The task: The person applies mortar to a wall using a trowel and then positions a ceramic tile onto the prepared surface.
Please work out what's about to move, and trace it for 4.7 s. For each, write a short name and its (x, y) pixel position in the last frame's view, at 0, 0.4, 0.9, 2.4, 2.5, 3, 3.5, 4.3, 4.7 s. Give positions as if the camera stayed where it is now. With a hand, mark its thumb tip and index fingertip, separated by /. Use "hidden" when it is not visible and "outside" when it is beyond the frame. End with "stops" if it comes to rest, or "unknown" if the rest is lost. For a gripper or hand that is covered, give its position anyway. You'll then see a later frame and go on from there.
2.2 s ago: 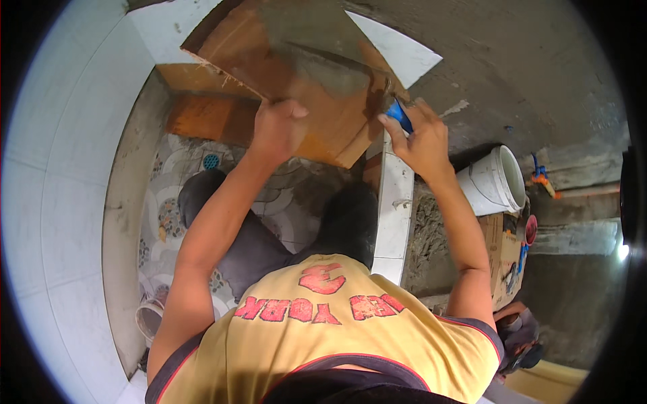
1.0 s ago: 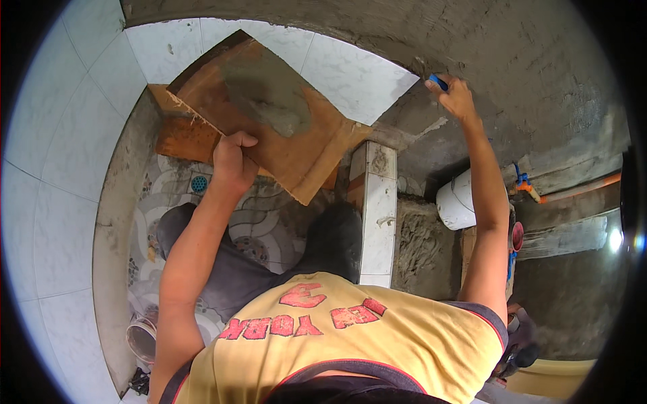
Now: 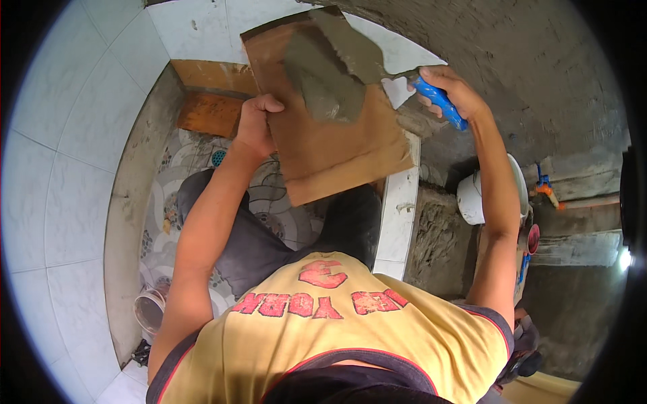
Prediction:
plywood mortar board: (326, 109) (304, 125) (311, 112) (291, 104) (288, 109) (226, 81) (188, 71) (190, 66) (198, 67)
blue-handled trowel: (386, 73) (400, 109) (342, 53) (373, 67) (377, 60) (364, 68) (291, 21) (319, 17) (354, 27)
left hand: (276, 103)/(295, 93) (250, 120)/(270, 104) (241, 111)/(270, 89) (241, 111)/(260, 98) (241, 109)/(256, 98) (179, 93)/(191, 73) (150, 94)/(149, 74) (155, 90)/(155, 67) (163, 89)/(163, 66)
right hand: (422, 66)/(414, 89) (430, 93)/(429, 112) (351, 103)/(355, 83) (376, 92)/(376, 102) (396, 68)/(384, 85) (378, 78)/(380, 98) (280, 43)/(291, 43) (302, 28)/(308, 34) (345, 37)/(350, 45)

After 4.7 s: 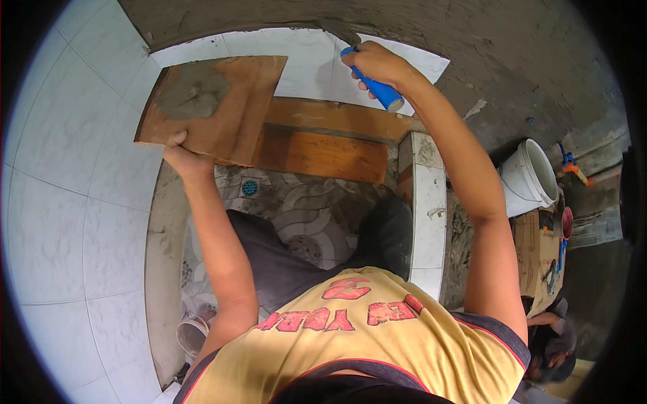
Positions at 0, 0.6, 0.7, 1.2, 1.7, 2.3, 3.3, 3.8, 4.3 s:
plywood mortar board: (213, 107) (217, 106) (217, 106) (213, 106) (217, 111) (229, 111) (230, 112) (223, 114) (221, 110)
blue-handled trowel: (351, 45) (420, 56) (429, 58) (471, 55) (492, 48) (308, 36) (442, 52) (447, 58) (456, 74)
left hand: (183, 132)/(180, 110) (187, 128)/(185, 107) (189, 128)/(186, 107) (183, 132)/(183, 112) (186, 136)/(183, 114) (205, 128)/(205, 108) (199, 131)/(196, 106) (193, 136)/(191, 115) (193, 134)/(191, 112)
right hand: (343, 57)/(351, 64) (422, 64)/(423, 69) (431, 70)/(435, 71) (476, 57)/(482, 65) (509, 67)/(511, 53) (318, 62)/(325, 50) (446, 70)/(453, 57) (453, 72)/(458, 68) (463, 84)/(467, 93)

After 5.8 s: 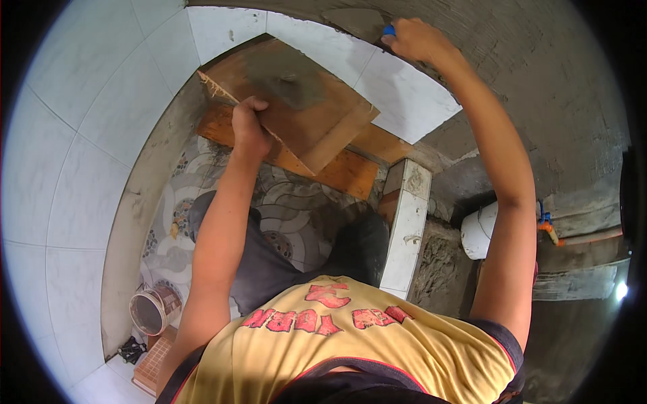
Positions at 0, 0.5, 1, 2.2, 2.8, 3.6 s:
plywood mortar board: (290, 99) (285, 98) (279, 103) (276, 103) (267, 101) (315, 108)
blue-handled trowel: (376, 25) (363, 12) (336, 34) (492, 108) (517, 110) (482, 77)
left hand: (261, 101)/(270, 92) (261, 99)/(263, 95) (253, 103)/(261, 95) (243, 103)/(250, 84) (234, 105)/(241, 83) (280, 108)/(294, 95)
right hand: (388, 39)/(400, 36) (381, 18)/(390, 20) (347, 27)/(355, 27) (497, 121)/(504, 111) (528, 127)/(534, 114) (485, 86)/(494, 74)

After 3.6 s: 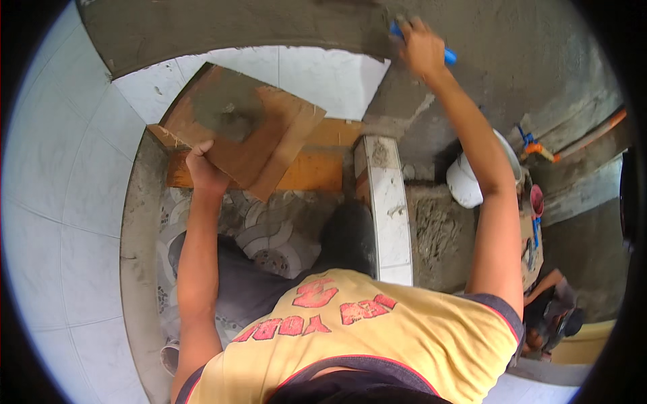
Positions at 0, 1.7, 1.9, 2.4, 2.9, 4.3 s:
plywood mortar board: (241, 126) (206, 130) (203, 133) (198, 131) (204, 130) (249, 157)
blue-handled trowel: (389, 25) (415, 48) (347, 39) (329, 45) (346, 43) (351, 130)
left hand: (208, 140)/(219, 123) (161, 148)/(165, 129) (161, 149)/(167, 129) (160, 149)/(165, 130) (166, 146)/(172, 128) (205, 155)/(214, 137)
right hand: (396, 33)/(400, 17) (434, 58)/(425, 46) (373, 43)/(364, 33) (332, 66)/(343, 54) (347, 66)/(359, 56) (367, 120)/(366, 129)

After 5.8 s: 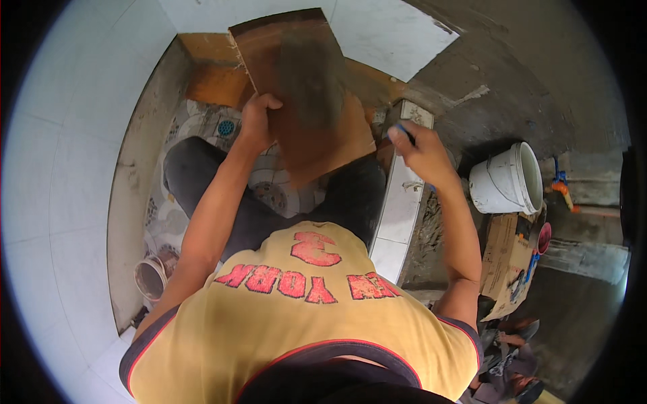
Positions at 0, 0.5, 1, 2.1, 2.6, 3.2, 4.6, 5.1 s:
plywood mortar board: (303, 96) (315, 63) (308, 55) (207, 32) stops
blue-handled trowel: (389, 113) (386, 101) outside outside outside outside outside outside
left hand: (276, 99)/(288, 90) (270, 38)/(293, 44) (265, 28)/(286, 36) (181, 39)/(198, 36) (175, 36)/(193, 37) (179, 36)/(197, 37) (178, 34)/(195, 30) (179, 36)/(194, 32)
right hand: (391, 132)/(396, 138) (392, 133)/(402, 120) (398, 31)/(411, 18) outside outside outside outside outside

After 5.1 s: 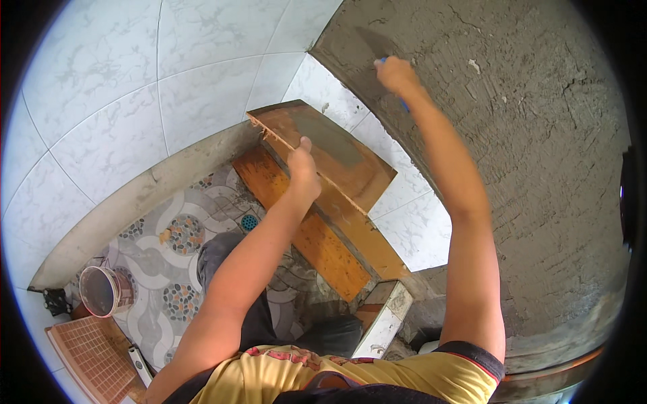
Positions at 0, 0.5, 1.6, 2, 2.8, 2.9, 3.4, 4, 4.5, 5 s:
plywood mortar board: (327, 151) (326, 151) (374, 275) (405, 388) (388, 388) (383, 389) (383, 391) (385, 375) (359, 296) (333, 231)
blue-handled trowel: (384, 55) (440, 67) (444, 312) (425, 399) outside outside outside outside outside (373, 403)
left hand: (306, 138)/(312, 141) (303, 135)/(308, 140) (377, 230)/(379, 239) (422, 353)/(415, 358) (413, 376)/(406, 378) (407, 376)/(400, 379) (403, 371)/(397, 376) (407, 359)/(401, 361) (368, 273)/(366, 279) (325, 218)/(329, 223)
right hand: (377, 62)/(386, 68) (435, 68)/(443, 84) (461, 318)/(450, 323) outside outside outside outside outside (367, 403)/outside (363, 399)/(366, 403)

